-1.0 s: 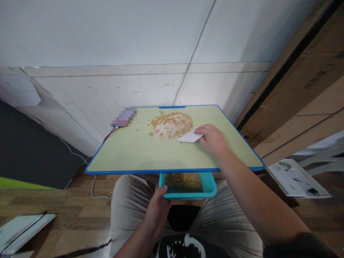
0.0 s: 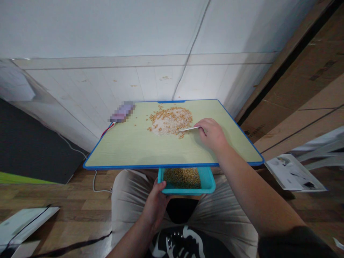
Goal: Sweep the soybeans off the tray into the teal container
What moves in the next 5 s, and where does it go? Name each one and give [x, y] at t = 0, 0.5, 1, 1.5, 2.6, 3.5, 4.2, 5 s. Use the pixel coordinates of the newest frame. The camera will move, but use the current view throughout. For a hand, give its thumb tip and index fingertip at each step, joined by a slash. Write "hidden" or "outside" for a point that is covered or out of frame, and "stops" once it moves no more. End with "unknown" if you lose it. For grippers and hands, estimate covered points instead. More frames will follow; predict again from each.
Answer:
white card: [190, 129] [190, 126] [190, 127] [188, 128] [162, 128] [169, 133] [173, 135] [178, 137]
small batch of soybeans: [182, 133] [182, 132] [182, 133] [181, 134] [178, 135] [181, 136] [182, 137] [186, 140]
right hand: [199, 128]/[191, 129] [200, 127]/[192, 128] [200, 127]/[192, 127] [200, 128]/[193, 129] [171, 121]/[170, 125] [179, 126]/[177, 130] [183, 128]/[181, 133] [188, 131]/[185, 135]

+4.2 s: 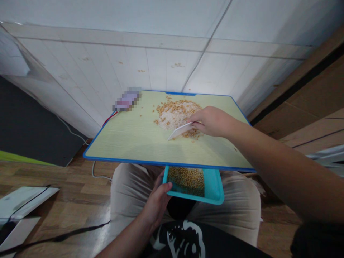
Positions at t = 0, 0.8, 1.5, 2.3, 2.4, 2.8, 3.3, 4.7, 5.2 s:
white card: [181, 130] [186, 134] [222, 116] [212, 126] [211, 126] [209, 129] [207, 132] [207, 134] [214, 124]
small batch of soybeans: [190, 134] [194, 137] [195, 136] [195, 136] [195, 136] [195, 139] [194, 139] [193, 141] [193, 142]
right hand: [194, 124]/[190, 129] [199, 128]/[195, 132] [228, 113]/[225, 112] [220, 123]/[216, 124] [219, 124]/[215, 125] [216, 126]/[213, 128] [213, 132]/[212, 134] [214, 135]/[213, 134] [222, 125]/[220, 124]

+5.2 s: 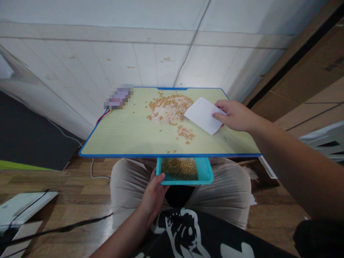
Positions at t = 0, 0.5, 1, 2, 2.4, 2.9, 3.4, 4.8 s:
white card: [205, 115] [163, 123] [147, 138] [164, 145] [169, 140] [189, 123] [194, 128] [189, 136]
teal plastic container: [184, 170] [179, 171] [168, 170] [173, 171] [177, 171] stops
left hand: [165, 173]/[165, 162] [160, 174]/[161, 164] [149, 174]/[150, 165] [154, 174]/[156, 163] [157, 175]/[159, 165] stops
right hand: [212, 116]/[211, 115] [180, 119]/[176, 122] [159, 128]/[157, 132] [177, 134]/[175, 138] [180, 131]/[178, 134] [199, 121]/[195, 120] [202, 125]/[198, 125] [192, 136]/[194, 135]

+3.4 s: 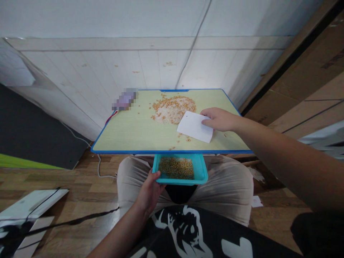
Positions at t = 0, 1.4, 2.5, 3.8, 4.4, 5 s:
white card: [196, 127] [190, 135] [186, 134] [187, 139] [184, 136] [193, 125]
right hand: [203, 124]/[199, 124] [194, 134]/[195, 133] [191, 133]/[190, 133] [191, 138]/[188, 138] [190, 134]/[188, 134] [197, 123]/[195, 123]

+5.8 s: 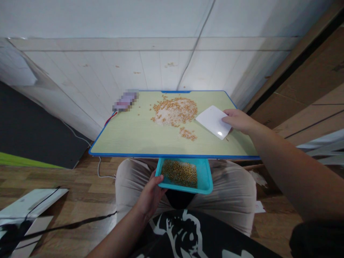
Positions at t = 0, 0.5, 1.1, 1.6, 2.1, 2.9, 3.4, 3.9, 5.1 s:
white card: [214, 122] [212, 116] [193, 123] [189, 128] [188, 122] [182, 126] [184, 132] [185, 133] [193, 129]
small batch of soybeans: [188, 134] [188, 134] [188, 134] [188, 137] [187, 136] [186, 137] [187, 140] [188, 142] [188, 143]
right hand: [218, 122]/[219, 121] [213, 119]/[209, 115] [199, 124]/[194, 124] [198, 128]/[194, 129] [195, 121]/[191, 123] [190, 126]/[187, 128] [194, 130]/[190, 134] [193, 131]/[190, 135] [196, 128]/[190, 128]

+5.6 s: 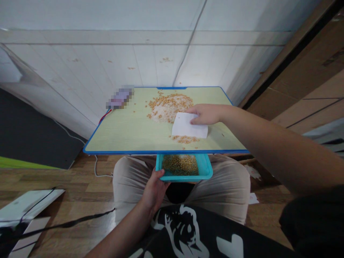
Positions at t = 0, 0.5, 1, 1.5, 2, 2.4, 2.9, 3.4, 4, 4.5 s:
white card: [190, 125] [190, 128] [189, 132] [189, 133] [188, 134] [188, 136] [188, 137] [188, 139] [215, 122] [212, 135]
small batch of soybeans: [184, 140] [185, 144] [186, 147] [186, 147] [186, 148] [186, 150] [186, 152] hidden hidden hidden
right hand: [192, 125]/[186, 125] [191, 128]/[186, 128] [190, 132]/[186, 131] [190, 134]/[186, 132] [189, 134]/[185, 133] [189, 136]/[183, 136] [189, 137]/[184, 137] [190, 138]/[186, 138] [213, 121]/[208, 118] [211, 133]/[205, 130]

